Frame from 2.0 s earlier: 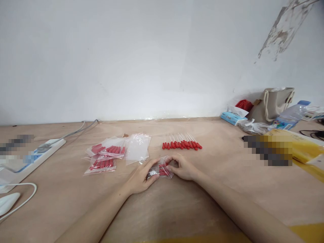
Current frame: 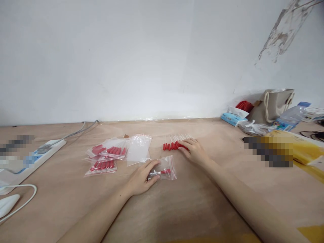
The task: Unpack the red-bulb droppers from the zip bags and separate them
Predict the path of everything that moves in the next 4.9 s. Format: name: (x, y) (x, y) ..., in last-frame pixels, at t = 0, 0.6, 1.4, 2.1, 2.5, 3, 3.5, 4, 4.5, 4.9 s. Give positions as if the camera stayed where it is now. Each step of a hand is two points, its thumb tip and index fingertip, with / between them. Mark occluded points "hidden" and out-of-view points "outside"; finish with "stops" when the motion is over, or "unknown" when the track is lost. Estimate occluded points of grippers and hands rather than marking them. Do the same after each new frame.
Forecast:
clear zip bag: (162, 169) (162, 170) (163, 174) (155, 179) (140, 148) (137, 153) stops
clear zip bag: (99, 149) (99, 149) (99, 149) (99, 149) (99, 149) (103, 146) (99, 142) (151, 166) (162, 175) (161, 178)
bunch of red-bulb droppers: (161, 172) (164, 173) (192, 141) hidden hidden hidden hidden hidden hidden hidden
left hand: (159, 175)/(161, 162) (159, 177)/(162, 162) (160, 175)/(164, 170) (153, 172)/(150, 167) (136, 148)/(134, 145) (114, 144)/(105, 140) (99, 142)/(91, 140) (153, 171)/(159, 169) (169, 181)/(171, 170) (166, 170)/(174, 171)
right hand: (181, 147)/(178, 144) (170, 172)/(168, 171) (194, 143)/(195, 142) (170, 175)/(166, 171) (175, 168)/(173, 167) (176, 168)/(173, 167) (176, 168)/(173, 167) (175, 170)/(172, 164) (175, 172)/(175, 175) (174, 171)/(177, 176)

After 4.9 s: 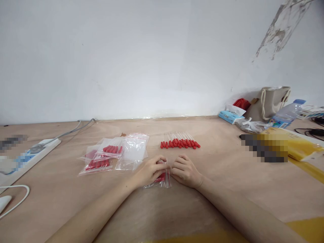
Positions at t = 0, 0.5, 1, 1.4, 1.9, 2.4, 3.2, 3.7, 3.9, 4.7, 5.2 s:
clear zip bag: (157, 177) (156, 178) (156, 177) (151, 176) (153, 173) stops
red-bulb dropper: hidden hidden hidden hidden (155, 166) (157, 164) (166, 136) (166, 140) (171, 137) hidden hidden
left hand: (163, 169)/(171, 169) (166, 169)/(167, 172) (162, 166)/(163, 172) (157, 162)/(162, 164) (153, 181)/(156, 164) stops
right hand: (171, 169)/(174, 174) (171, 169)/(171, 174) (171, 169)/(167, 173) (172, 169)/(167, 168) (161, 172)/(160, 169) (158, 165)/(163, 162) (169, 138)/(166, 139) (165, 140)/(166, 141) (170, 137)/(171, 139) (165, 170)/(164, 170) (162, 173)/(162, 169)

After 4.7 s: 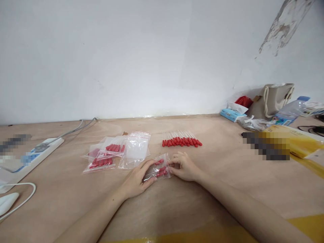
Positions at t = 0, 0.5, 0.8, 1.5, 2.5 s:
bunch of red-bulb droppers: (158, 171) (158, 171) (161, 172) (184, 141) (177, 140)
right hand: (168, 168)/(167, 167) (164, 171)/(165, 167) (166, 181)/(165, 173) (193, 137)/(189, 134) (173, 148)/(172, 150)

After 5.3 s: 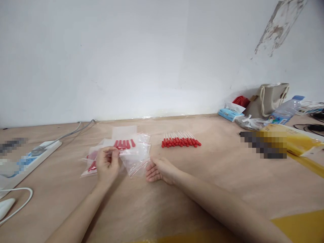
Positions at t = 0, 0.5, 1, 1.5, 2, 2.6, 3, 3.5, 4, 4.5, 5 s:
clear zip bag: (137, 163) (139, 149) (137, 139) hidden hidden hidden hidden hidden hidden hidden hidden
clear zip bag: (124, 140) (179, 171) (168, 169) (155, 168) (152, 164) (151, 159) (152, 159) (152, 157) (157, 165) (161, 164) (160, 163)
stack of empty zip bags: (140, 146) (139, 144) (138, 136) (138, 141) stops
left hand: (118, 150)/(116, 150) (143, 166)/(146, 157) (144, 149)/(146, 143) (162, 183)/(166, 166) (163, 178)/(164, 170) (160, 169)/(161, 170) (161, 167)/(161, 168) (160, 164)/(162, 168) (155, 162)/(157, 155) (156, 171)/(159, 158) (157, 168)/(159, 161)
right hand: (151, 155)/(147, 166) (181, 169)/(178, 166) (175, 172)/(168, 161) (170, 173)/(165, 157) (168, 165)/(163, 166) (167, 165)/(165, 166) (166, 164)/(165, 166) (165, 165)/(162, 166) (169, 169)/(167, 170) (171, 159)/(170, 160) (169, 170)/(164, 159)

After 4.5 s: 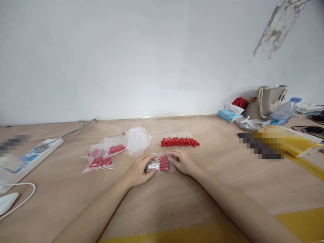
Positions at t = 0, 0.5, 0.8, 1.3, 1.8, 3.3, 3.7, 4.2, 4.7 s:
bunch of red-bulb droppers: (160, 160) (160, 160) (161, 159) (163, 159) (175, 150) (159, 140) stops
bunch of red-bulb droppers: (160, 167) (159, 165) (159, 165) (161, 166) (160, 164) (157, 162) (158, 162) (161, 160) (177, 154)
left hand: (155, 169)/(158, 157) (156, 166)/(158, 159) (156, 167)/(158, 159) (156, 167)/(157, 159) (155, 166)/(157, 157) (152, 165)/(151, 153) (154, 166)/(157, 157) stops
right hand: (170, 158)/(168, 159) (168, 168)/(163, 158) (164, 164)/(164, 161) (167, 158)/(169, 155) (180, 145)/(182, 143) (171, 157)/(168, 157) (166, 159)/(163, 158) (166, 163)/(164, 161) (183, 150)/(183, 149)

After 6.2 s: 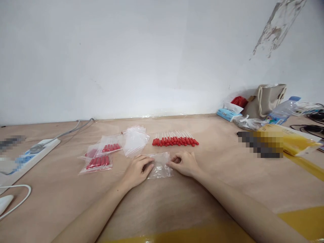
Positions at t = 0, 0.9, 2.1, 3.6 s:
clear zip bag: (157, 166) (157, 183) (126, 149) (126, 149)
clear zip bag: (110, 145) (110, 145) (102, 140) (157, 175)
left hand: (153, 164)/(156, 160) (159, 173)/(155, 157) (99, 136)/(97, 140) (161, 162)/(169, 162)

